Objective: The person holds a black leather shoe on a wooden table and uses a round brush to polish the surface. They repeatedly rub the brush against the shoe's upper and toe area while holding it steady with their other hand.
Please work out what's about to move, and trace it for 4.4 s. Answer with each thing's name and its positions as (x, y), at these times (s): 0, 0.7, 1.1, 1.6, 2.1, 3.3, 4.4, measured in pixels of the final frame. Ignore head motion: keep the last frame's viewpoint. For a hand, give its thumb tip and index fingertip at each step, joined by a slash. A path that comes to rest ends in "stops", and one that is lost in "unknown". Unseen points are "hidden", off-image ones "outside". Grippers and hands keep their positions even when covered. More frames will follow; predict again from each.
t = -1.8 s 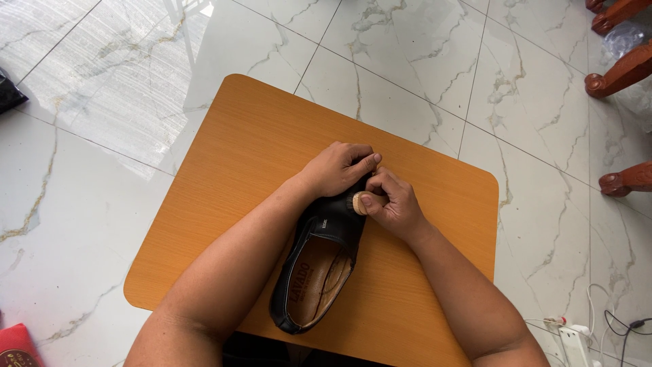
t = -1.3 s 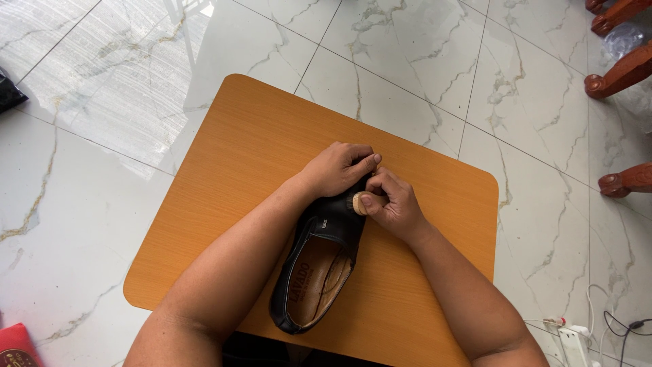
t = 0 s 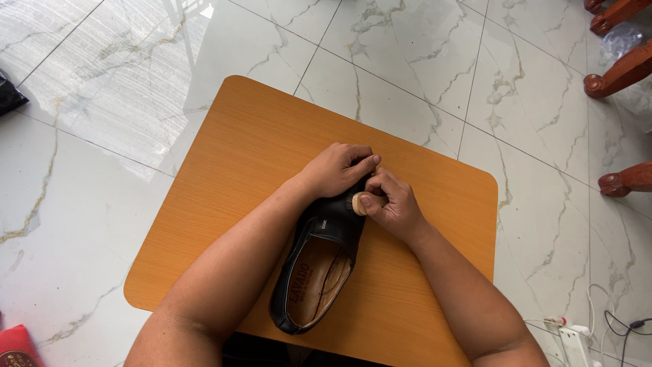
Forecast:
small round wooden shoe brush: (362, 203) (361, 203) (361, 203) (361, 203) (362, 203) (377, 176) (376, 176)
right hand: (362, 194)/(368, 193) (363, 194)/(368, 194) (363, 194)/(368, 194) (362, 194)/(368, 194) (362, 195)/(368, 194) (380, 163)/(381, 174) (382, 161)/(382, 173)

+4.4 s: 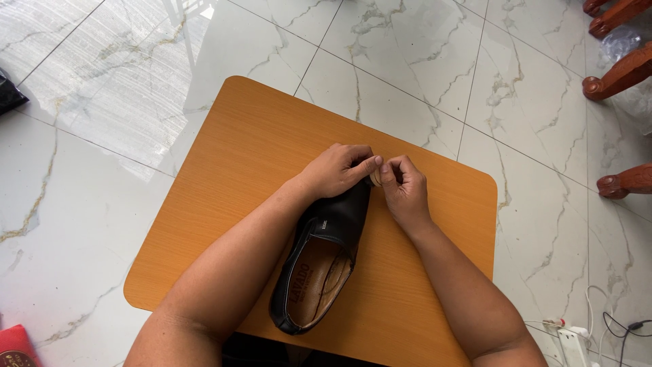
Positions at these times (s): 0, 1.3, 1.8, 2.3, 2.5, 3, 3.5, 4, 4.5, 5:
small round wooden shoe brush: (377, 176) (380, 163) (379, 155) stops
left hand: (380, 153)/(370, 172) (382, 173)/(378, 162) (380, 161)/(378, 147) (380, 162)/(378, 147) (380, 162)/(376, 148) (381, 162)/(377, 152) (381, 164)/(375, 153) (379, 164)/(367, 153) (379, 164)/(363, 153) (381, 162)/(378, 143)
right hand: (383, 161)/(382, 173) (393, 163)/(392, 167) (385, 163)/(392, 156) (382, 164)/(388, 161) stops

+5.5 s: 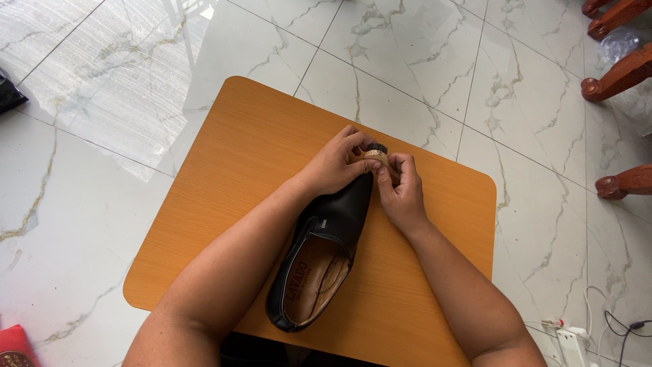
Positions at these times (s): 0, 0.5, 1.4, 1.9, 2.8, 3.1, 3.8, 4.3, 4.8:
left hand: (381, 164)/(376, 149) (381, 165)/(373, 152) (380, 165)/(365, 154) (384, 167)/(366, 157) (382, 169)/(370, 161) (380, 168)/(374, 157) (381, 169)/(359, 161) (381, 168)/(369, 145) (382, 166)/(376, 150)

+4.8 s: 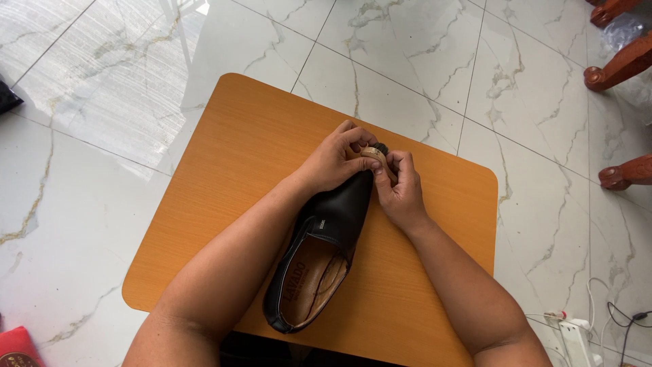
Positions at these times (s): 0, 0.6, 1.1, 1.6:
left hand: (380, 163)/(374, 146) (378, 164)/(365, 150) (378, 160)/(362, 143) (378, 156)/(357, 147)

